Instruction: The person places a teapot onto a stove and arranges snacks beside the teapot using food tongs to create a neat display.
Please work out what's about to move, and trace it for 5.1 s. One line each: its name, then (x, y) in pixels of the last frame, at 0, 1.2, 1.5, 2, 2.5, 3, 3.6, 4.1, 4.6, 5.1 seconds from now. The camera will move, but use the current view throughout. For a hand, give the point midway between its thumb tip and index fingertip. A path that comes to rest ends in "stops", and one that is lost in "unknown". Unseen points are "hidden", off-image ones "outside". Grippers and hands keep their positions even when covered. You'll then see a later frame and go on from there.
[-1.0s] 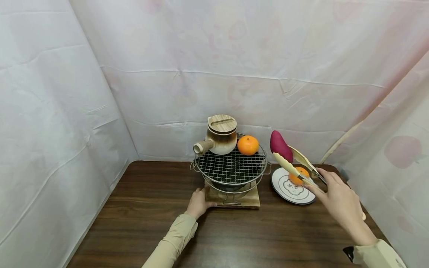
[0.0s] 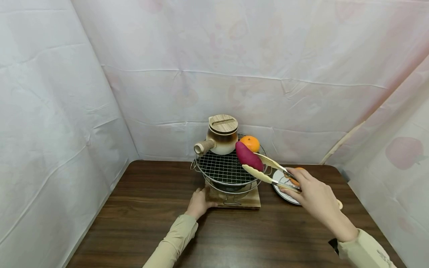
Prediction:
purple sweet potato: (249, 157) (226, 162) stops
cream and steel food tongs: (277, 183) (259, 182) (259, 182) (258, 184) (259, 184) (268, 178) (286, 180) (299, 179) (306, 182) (313, 187)
right hand: (284, 181) (261, 178) (260, 178) (260, 178) (262, 178) (272, 172) (293, 175) (306, 176) (315, 181) (322, 185)

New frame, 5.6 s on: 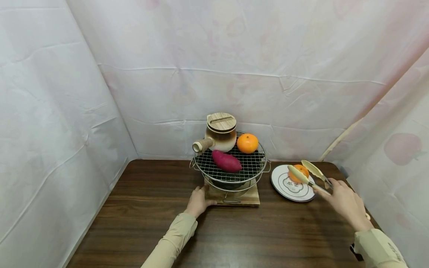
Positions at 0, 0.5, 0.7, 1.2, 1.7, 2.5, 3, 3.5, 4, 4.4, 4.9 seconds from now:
orange tangerine: (299, 173) (299, 173) (299, 173) (299, 173) (300, 173) (300, 174) (300, 168) (299, 161) (293, 155) (282, 153) (272, 154)
cream and steel food tongs: (313, 185) (313, 186) (313, 186) (312, 186) (312, 188) (311, 190) (312, 186) (312, 182) (308, 180) (300, 180) (293, 183)
right hand: (323, 186) (322, 186) (323, 186) (321, 190) (320, 189) (320, 191) (322, 187) (322, 182) (319, 179) (311, 178) (303, 178)

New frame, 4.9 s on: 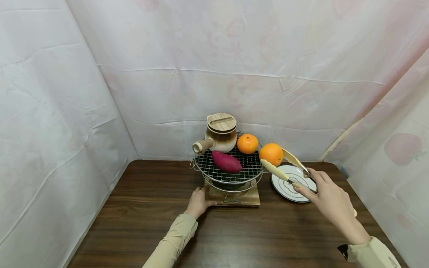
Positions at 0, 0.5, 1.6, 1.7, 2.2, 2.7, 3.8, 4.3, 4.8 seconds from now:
orange tangerine: (271, 155) (263, 157) (254, 159) (253, 159) (252, 159) (249, 158) stops
cream and steel food tongs: (293, 183) (287, 183) (278, 183) stops
right hand: (303, 179) (296, 179) (287, 180) stops

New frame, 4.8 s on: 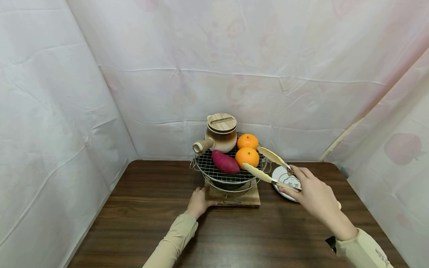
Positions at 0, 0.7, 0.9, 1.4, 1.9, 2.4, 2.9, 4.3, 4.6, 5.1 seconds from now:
cream and steel food tongs: (278, 182) (284, 179) (288, 177) (298, 176) (304, 177) (314, 182) (323, 188) (333, 196) stops
right hand: (286, 177) (293, 174) (297, 173) (308, 173) (316, 175) (325, 181) (335, 190) (347, 200) stops

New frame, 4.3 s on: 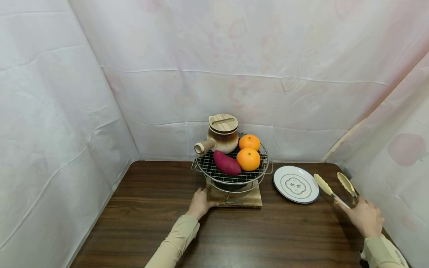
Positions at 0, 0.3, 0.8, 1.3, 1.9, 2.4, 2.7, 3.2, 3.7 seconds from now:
right hand: (350, 201) (350, 203) (350, 204) (350, 204) (348, 206) (351, 205) (352, 205) (344, 195) (309, 189)

